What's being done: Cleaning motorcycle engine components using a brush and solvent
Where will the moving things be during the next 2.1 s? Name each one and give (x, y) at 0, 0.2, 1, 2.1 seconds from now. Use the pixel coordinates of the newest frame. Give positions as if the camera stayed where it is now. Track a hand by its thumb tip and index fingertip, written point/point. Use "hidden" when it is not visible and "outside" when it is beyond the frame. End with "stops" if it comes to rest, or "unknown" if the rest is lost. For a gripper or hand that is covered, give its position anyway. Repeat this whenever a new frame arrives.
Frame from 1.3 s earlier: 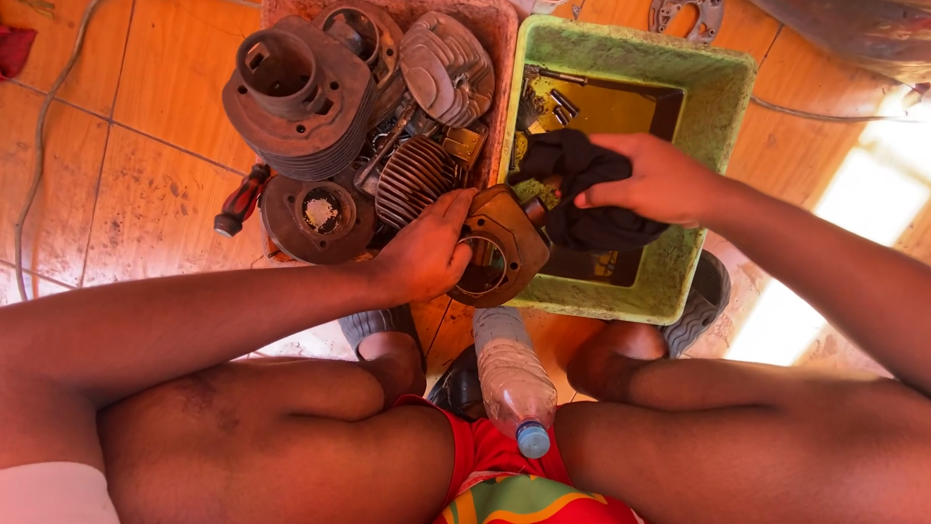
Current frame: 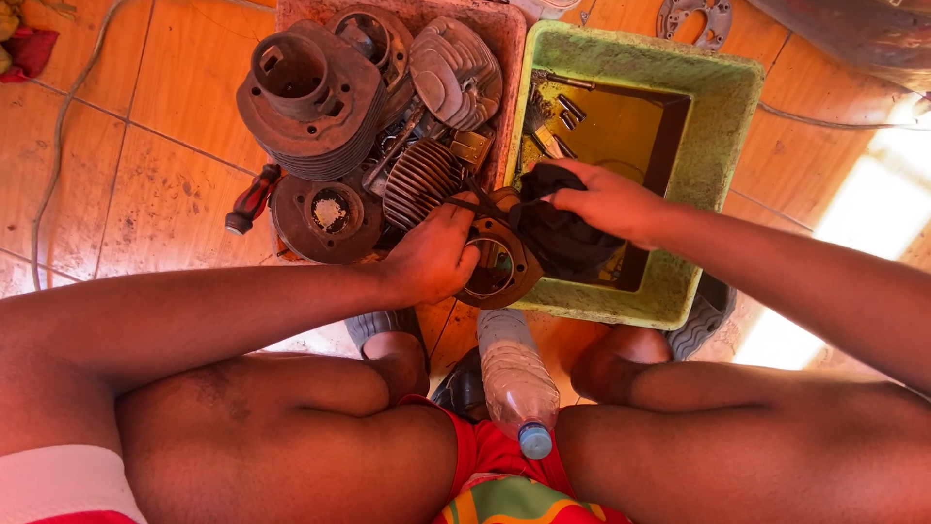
black cloth rag: (560, 223) (565, 231) (505, 218) (502, 323)
right hand: (530, 212)/(529, 175) (518, 218)/(535, 205) (539, 272)/(500, 235) (526, 356)/(492, 349)

